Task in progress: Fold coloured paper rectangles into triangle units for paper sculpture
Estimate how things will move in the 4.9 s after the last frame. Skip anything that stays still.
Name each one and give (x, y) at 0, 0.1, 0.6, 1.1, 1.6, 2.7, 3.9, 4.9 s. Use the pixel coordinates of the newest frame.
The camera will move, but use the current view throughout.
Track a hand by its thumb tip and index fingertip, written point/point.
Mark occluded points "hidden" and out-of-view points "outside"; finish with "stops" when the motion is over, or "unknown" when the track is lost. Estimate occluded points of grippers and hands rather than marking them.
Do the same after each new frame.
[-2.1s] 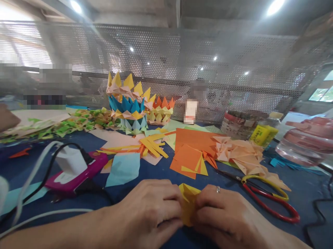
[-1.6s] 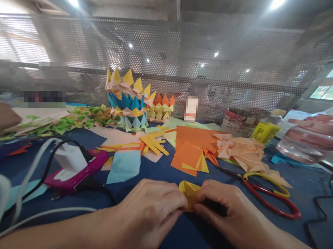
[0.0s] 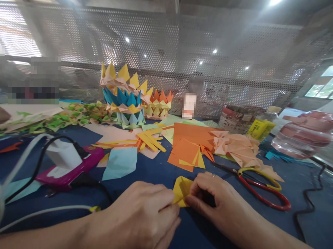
yellow folded paper unit: (182, 192) (182, 189) (182, 191) (184, 193) (186, 193) (186, 192) (191, 204) (186, 189)
left hand: (175, 210)/(179, 215) (172, 213)/(178, 216) (173, 218)/(174, 216) (170, 217)/(170, 221) (174, 217)/(174, 219) (167, 214)/(170, 219) (180, 191)/(193, 199) (184, 196)/(187, 205)
right hand: (190, 195)/(196, 204) (190, 196)/(196, 203) (191, 195)/(196, 202) (194, 194)/(191, 190) (198, 184)/(204, 200) (203, 191)/(198, 189) (205, 183)/(199, 182) (195, 197)/(200, 205)

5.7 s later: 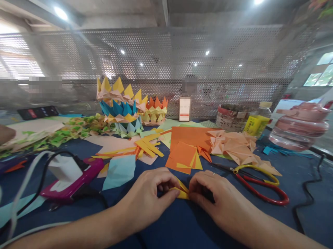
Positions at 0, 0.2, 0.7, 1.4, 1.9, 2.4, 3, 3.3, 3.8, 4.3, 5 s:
yellow folded paper unit: (182, 191) (182, 191) (182, 191) (183, 191) (179, 190) (178, 190) (179, 190) (177, 189) (176, 191) (181, 216) (182, 208)
left hand: (175, 188)/(180, 195) (175, 188)/(180, 194) (176, 189)/(192, 191) (174, 194)/(185, 201) (184, 211)/(182, 200) (183, 215)/(173, 192) (184, 217)/(172, 204) (172, 187)/(168, 193) (167, 173)/(180, 177) (170, 207)/(186, 222) (171, 202)/(178, 211)
right hand: (194, 192)/(194, 198) (194, 192)/(193, 198) (195, 194)/(193, 198) (199, 192)/(194, 196) (191, 193)/(193, 197) (193, 192)/(193, 195) (193, 192)/(192, 195) (192, 191)/(189, 190) (195, 191)/(191, 196) (192, 183)/(189, 190) (183, 211)/(182, 213)

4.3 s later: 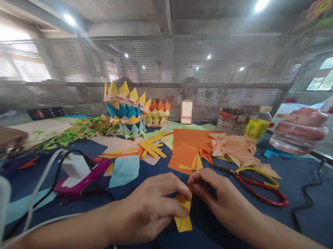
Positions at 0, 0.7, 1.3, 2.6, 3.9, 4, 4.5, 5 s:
yellow folded paper unit: (183, 213) (184, 206) (185, 200) (182, 197) (183, 196) (183, 195) (183, 197) (182, 200)
left hand: (173, 204)/(189, 218) (174, 200)/(181, 209) (177, 197)/(181, 208) (173, 195)/(171, 205) (169, 205)/(178, 212) (167, 207)/(178, 211) (163, 207)/(170, 215) (162, 210)/(173, 208)
right hand: (194, 183)/(191, 189) (186, 209)/(185, 210) (194, 201)/(194, 214) (194, 199)/(196, 207) (205, 210)/(185, 208) (205, 212)/(184, 210) (200, 203)/(194, 218) (186, 189)/(178, 183)

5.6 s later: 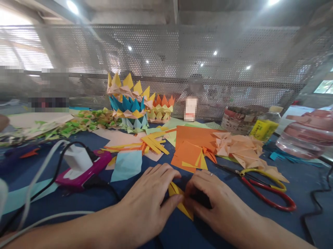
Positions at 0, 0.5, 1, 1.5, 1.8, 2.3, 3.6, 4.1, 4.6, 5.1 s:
yellow folded paper unit: (180, 201) (176, 221) (175, 222) (176, 222) (182, 223) (176, 196) (186, 197) (183, 196) stops
left hand: (177, 193)/(181, 182) (181, 186)/(181, 184) (181, 182)/(183, 191) (184, 180)/(179, 197) (192, 209)/(189, 189) (187, 185)/(183, 175) (177, 198)/(185, 205) (173, 203)/(181, 213) (172, 203)/(180, 211) (178, 197)/(186, 209)
right hand: (191, 198)/(190, 202) (194, 196)/(190, 202) (191, 210)/(189, 210) (191, 206)/(182, 206) (195, 204)/(192, 208) (200, 199)/(188, 195) (195, 198)/(191, 214) (190, 199)/(191, 208) (193, 197)/(194, 206) (194, 198)/(195, 207)

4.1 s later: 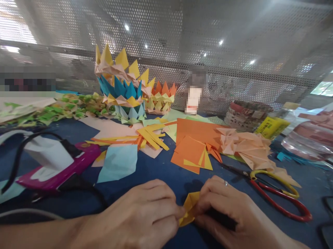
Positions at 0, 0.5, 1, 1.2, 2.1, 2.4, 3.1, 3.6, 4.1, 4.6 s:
left hand: (181, 228)/(187, 232) (180, 230)/(185, 229) (184, 213)/(192, 225) (184, 212)/(183, 221) (183, 211)/(183, 221) (182, 219)/(194, 230) (182, 227)/(192, 226) (185, 227)/(196, 226) (186, 217)/(191, 227) (178, 235)/(187, 238)
right hand: (196, 209)/(197, 222) (199, 205)/(200, 219) (200, 206)/(202, 219) (201, 208)/(200, 216) (199, 198)/(195, 203) (197, 198)/(194, 205) (198, 201)/(194, 203) (188, 206)/(193, 200) (196, 204)/(190, 195) (194, 203)/(189, 195)

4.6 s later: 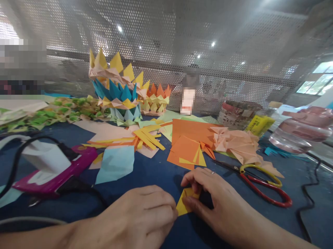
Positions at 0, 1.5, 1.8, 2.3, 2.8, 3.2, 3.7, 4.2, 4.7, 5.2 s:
yellow folded paper unit: (186, 202) (197, 209) (197, 215) (212, 170) (219, 170) (215, 174) (214, 165) (224, 135) (221, 129) (218, 135)
left hand: (173, 220)/(182, 226) (173, 225)/(202, 222) (192, 232)/(200, 207) (202, 172)/(198, 182) (209, 175)/(206, 191) (218, 187)/(201, 209) (214, 181)/(197, 207) (213, 181)/(195, 207) (214, 185)/(197, 212) (215, 186)/(197, 212)
right hand: (189, 196)/(184, 189) (198, 184)/(200, 188) (199, 192)/(207, 195) (225, 157)/(216, 171) (214, 178)/(204, 180) (216, 165)/(217, 174) (224, 151)/(226, 168) (245, 134)/(233, 149) (231, 133)/(230, 130) (219, 143)/(210, 142)

